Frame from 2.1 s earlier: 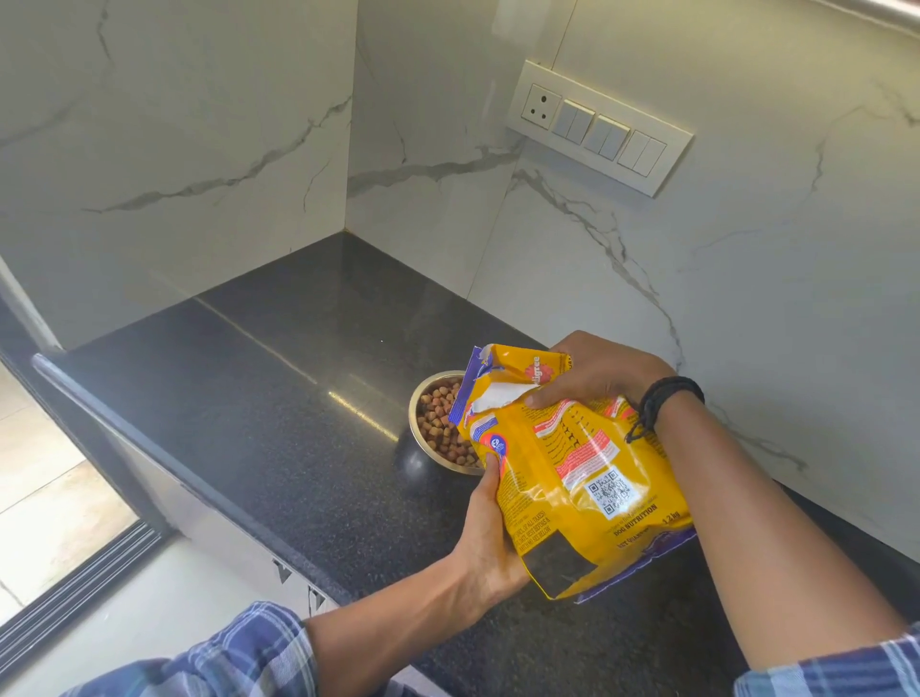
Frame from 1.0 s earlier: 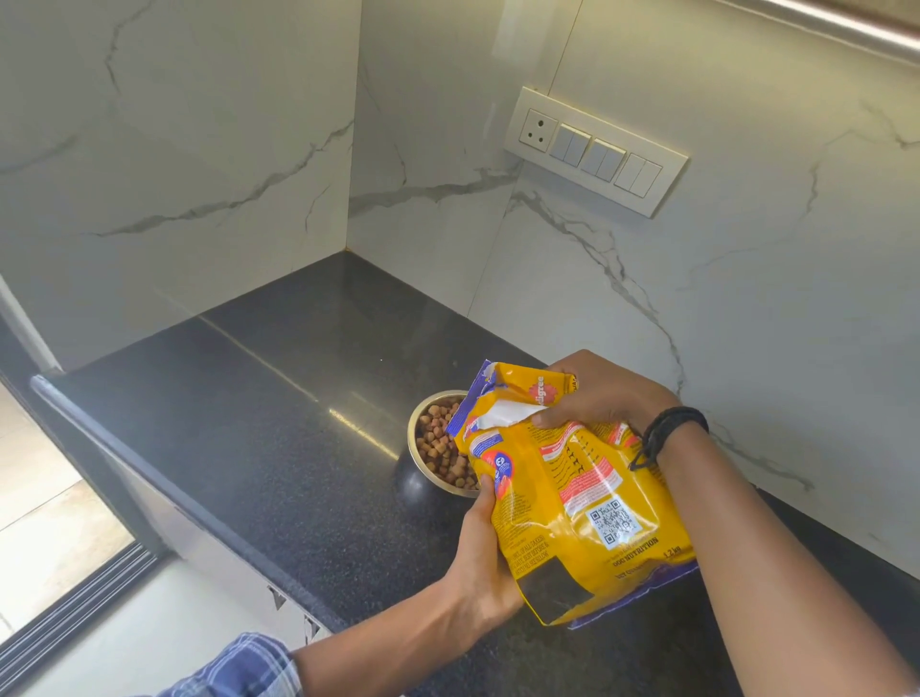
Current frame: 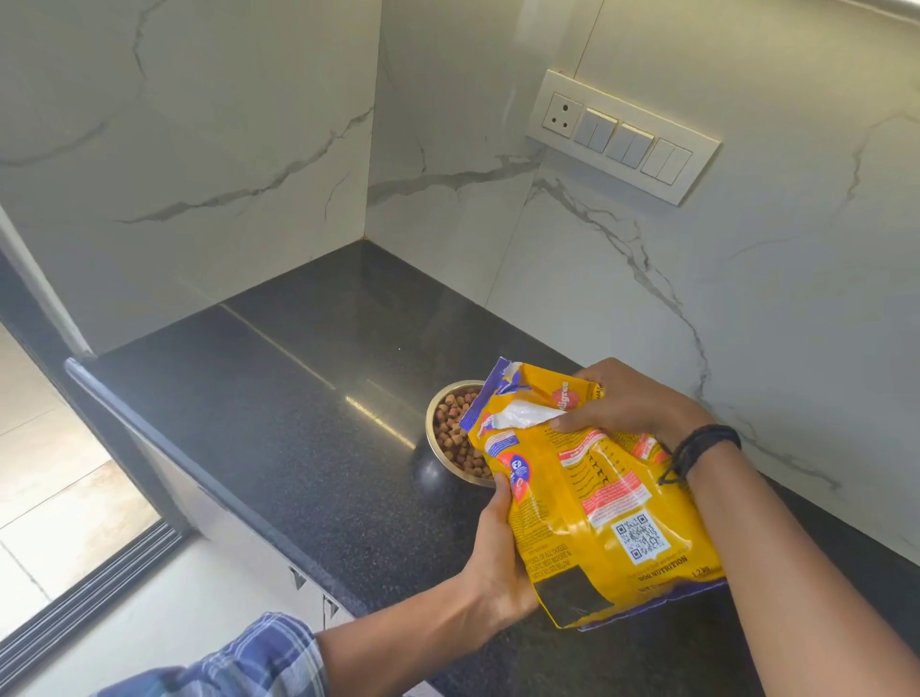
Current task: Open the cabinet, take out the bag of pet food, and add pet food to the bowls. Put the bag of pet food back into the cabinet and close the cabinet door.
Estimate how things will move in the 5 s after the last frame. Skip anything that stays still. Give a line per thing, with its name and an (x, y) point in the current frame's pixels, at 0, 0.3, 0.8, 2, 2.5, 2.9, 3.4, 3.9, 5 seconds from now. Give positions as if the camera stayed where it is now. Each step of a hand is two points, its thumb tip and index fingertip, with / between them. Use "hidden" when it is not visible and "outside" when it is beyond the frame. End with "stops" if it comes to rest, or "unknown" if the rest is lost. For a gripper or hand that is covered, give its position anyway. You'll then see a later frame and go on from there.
yellow pet food bag: (592, 499) (603, 515) (574, 518) (548, 430) outside outside outside outside outside
left hand: (515, 468)/(586, 488) (517, 473)/(584, 500) (492, 454)/(530, 473) (518, 281)/(523, 303) outside unknown
right hand: (548, 425)/(552, 410) (570, 437)/(571, 423) (588, 478)/(588, 456) (611, 399)/(598, 399) outside unknown

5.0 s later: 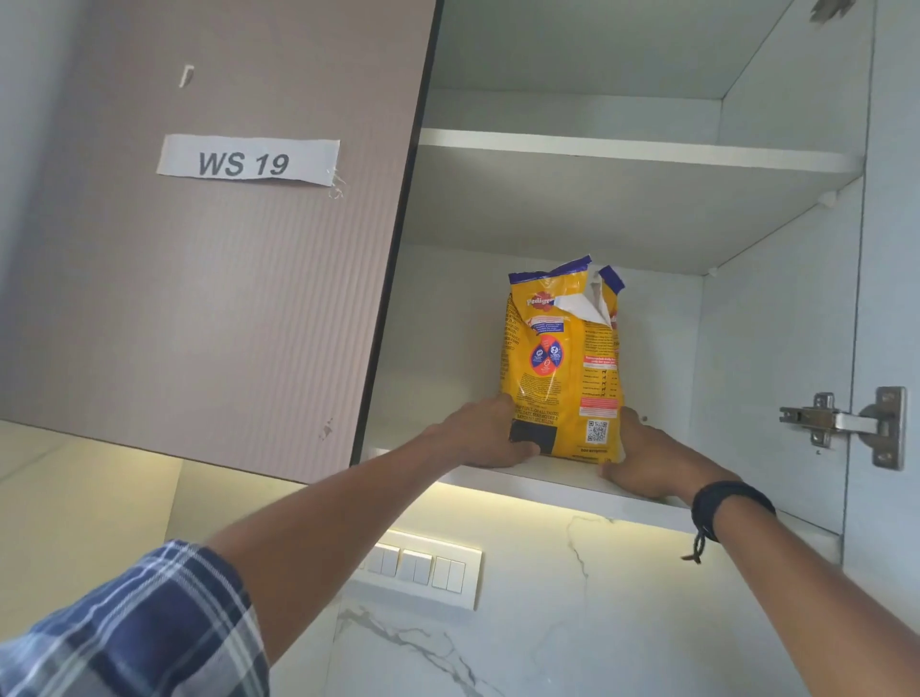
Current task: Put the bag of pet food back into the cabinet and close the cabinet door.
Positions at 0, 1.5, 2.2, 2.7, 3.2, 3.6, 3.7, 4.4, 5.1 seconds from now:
yellow pet food bag: (563, 365) (619, 286) (619, 286) (619, 286) hidden hidden hidden hidden hidden
brown cabinet door with task sheet: (891, 302) (891, 302) outside outside outside (781, 68) (735, 52) (577, 227) (564, 267)

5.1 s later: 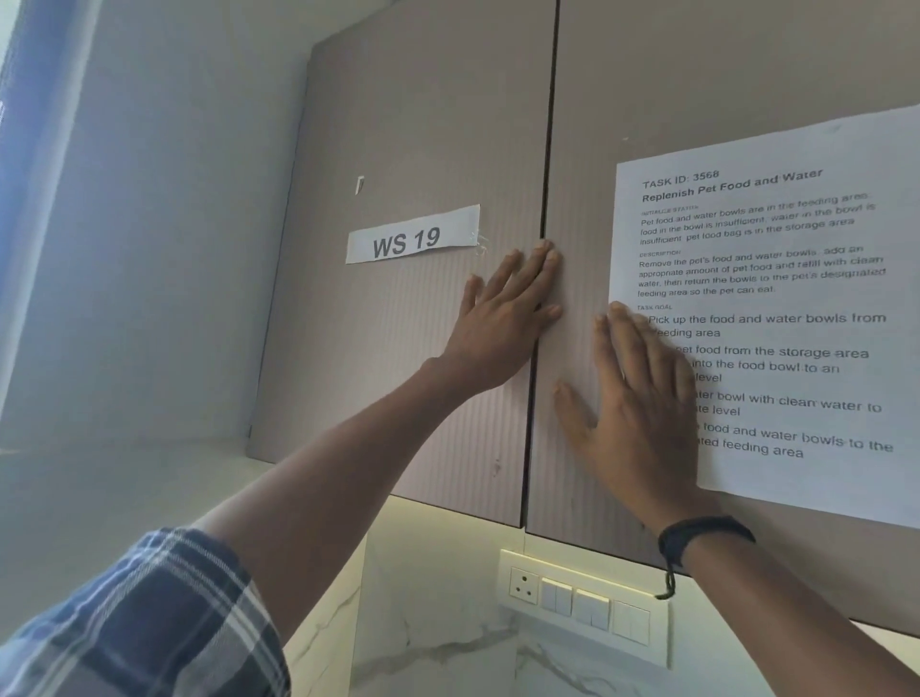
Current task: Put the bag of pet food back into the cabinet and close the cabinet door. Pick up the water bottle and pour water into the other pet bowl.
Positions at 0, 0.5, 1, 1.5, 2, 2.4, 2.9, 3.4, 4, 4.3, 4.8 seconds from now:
brown cabinet door with task sheet: (740, 295) (743, 301) outside outside outside outside hidden hidden hidden hidden hidden
left hand: (554, 302)/(551, 249) (553, 304)/(552, 253) (534, 371)/(534, 320) (530, 513)/(529, 448) (520, 610)/(534, 536) (525, 664)/(540, 593) outside outside outside outside outside
right hand: (573, 379)/(616, 318) (574, 375)/(616, 317) (580, 407)/(611, 344) (598, 526)/(614, 454) (592, 598)/(619, 518) (600, 672)/(648, 587) outside outside outside outside unknown

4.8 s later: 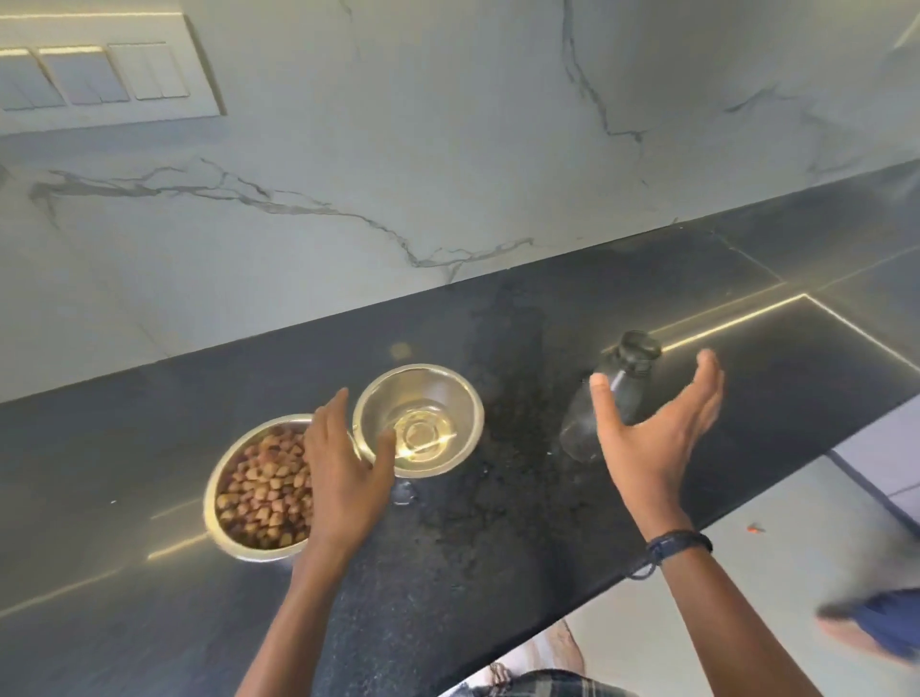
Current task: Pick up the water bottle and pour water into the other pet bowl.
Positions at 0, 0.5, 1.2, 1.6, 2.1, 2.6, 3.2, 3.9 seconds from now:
clear gray water bottle: (609, 398) (603, 380) (529, 381) (518, 385) (510, 370) (489, 343) (471, 321) (478, 317)
left hand: (391, 434)/(348, 394) (469, 416)/(438, 379) (424, 421)/(403, 402) (411, 427)/(389, 408) (397, 442)/(377, 420) stops
right hand: (599, 381)/(698, 355) (572, 390)/(619, 338) (505, 414)/(487, 352) (498, 419)/(464, 365) (498, 397)/(452, 365) (468, 373)/(441, 362) (446, 369)/(437, 356) (450, 363)/(435, 349)

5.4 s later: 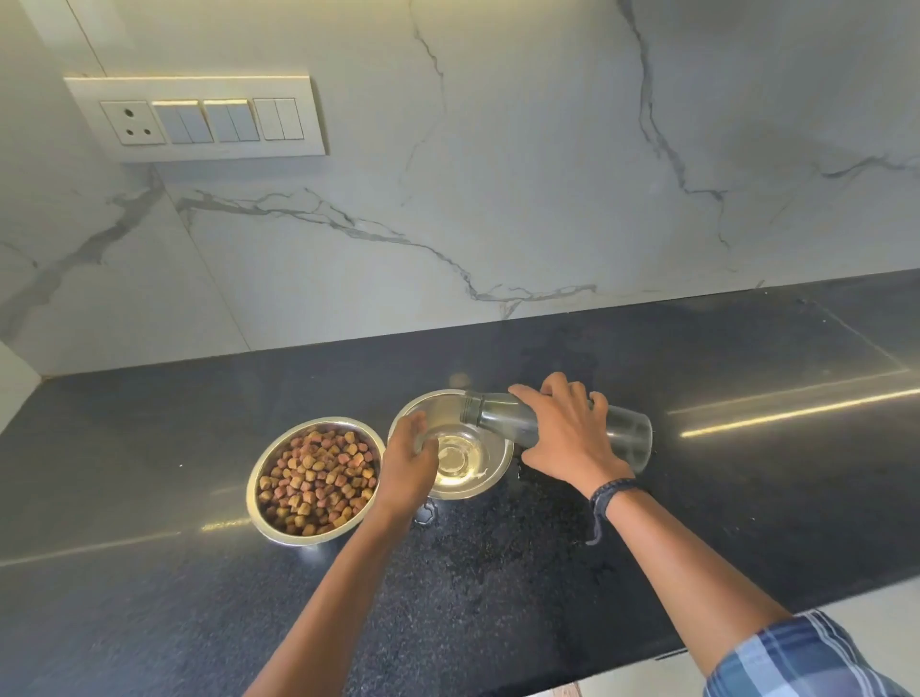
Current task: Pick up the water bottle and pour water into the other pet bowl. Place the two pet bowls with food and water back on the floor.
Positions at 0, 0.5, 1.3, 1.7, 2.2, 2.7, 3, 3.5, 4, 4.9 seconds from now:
clear gray water bottle: (561, 427) (602, 402) (603, 402) (608, 404) (608, 404) (608, 404) (608, 404) (608, 404) (608, 404) hidden
steel bowl with kibble: (316, 481) (316, 481) (316, 481) (316, 481) (316, 481) (318, 480) (315, 488) (270, 514) outside hidden
steel water bowl: (453, 446) (453, 446) (453, 446) (453, 446) (453, 446) (451, 444) (452, 442) (444, 459) (320, 524) outside
left hand: (434, 434)/(426, 412) (429, 426)/(418, 409) (429, 435)/(418, 420) (396, 439)/(382, 418) (307, 516)/(251, 516) (307, 517)/(291, 505) (303, 529)/(282, 510) (257, 564)/(228, 535) outside unknown
right hand: (532, 446)/(515, 386) (580, 406)/(625, 368) (580, 408)/(629, 370) (585, 421)/(660, 411) (458, 479)/(509, 471) (457, 479)/(472, 477) (455, 475)/(467, 473) (460, 496)/(467, 477) (368, 559)/(360, 541) outside

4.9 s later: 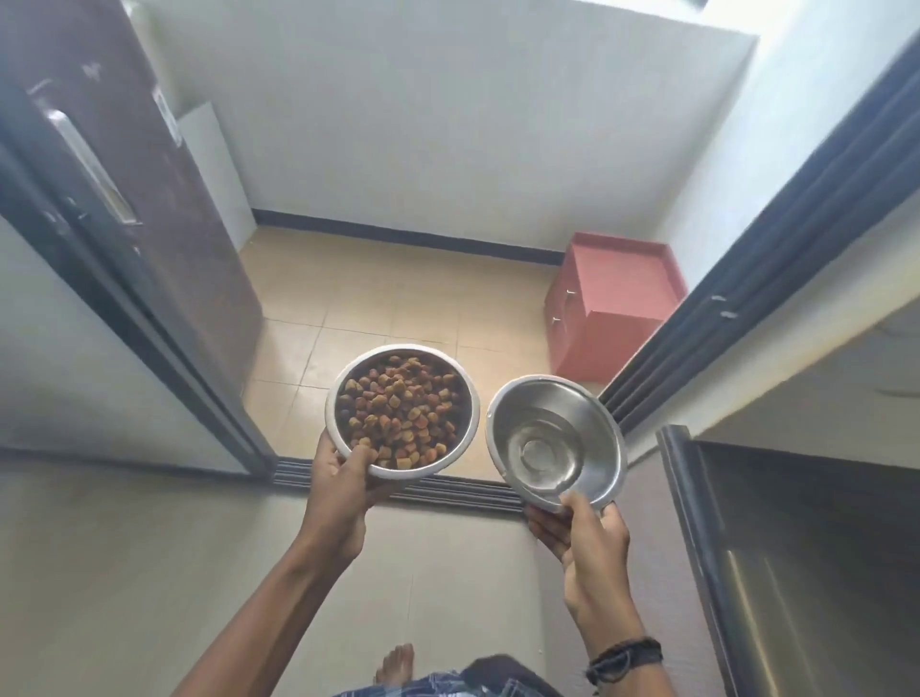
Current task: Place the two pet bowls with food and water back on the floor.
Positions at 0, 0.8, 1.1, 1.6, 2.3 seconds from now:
steel bowl with kibble: (402, 411) (369, 260) (380, 243) (392, 272) (404, 346)
steel water bowl: (555, 444) (472, 274) (461, 264) (451, 288) (449, 349)
left hand: (371, 450)/(365, 414) (358, 307)/(340, 292) (370, 281)/(359, 273) (387, 296)/(379, 294) (401, 363)/(392, 360)
right hand: (563, 501)/(568, 487) (480, 311)/(486, 304) (467, 294)/(475, 290) (454, 309)/(464, 307) (452, 367)/(458, 363)

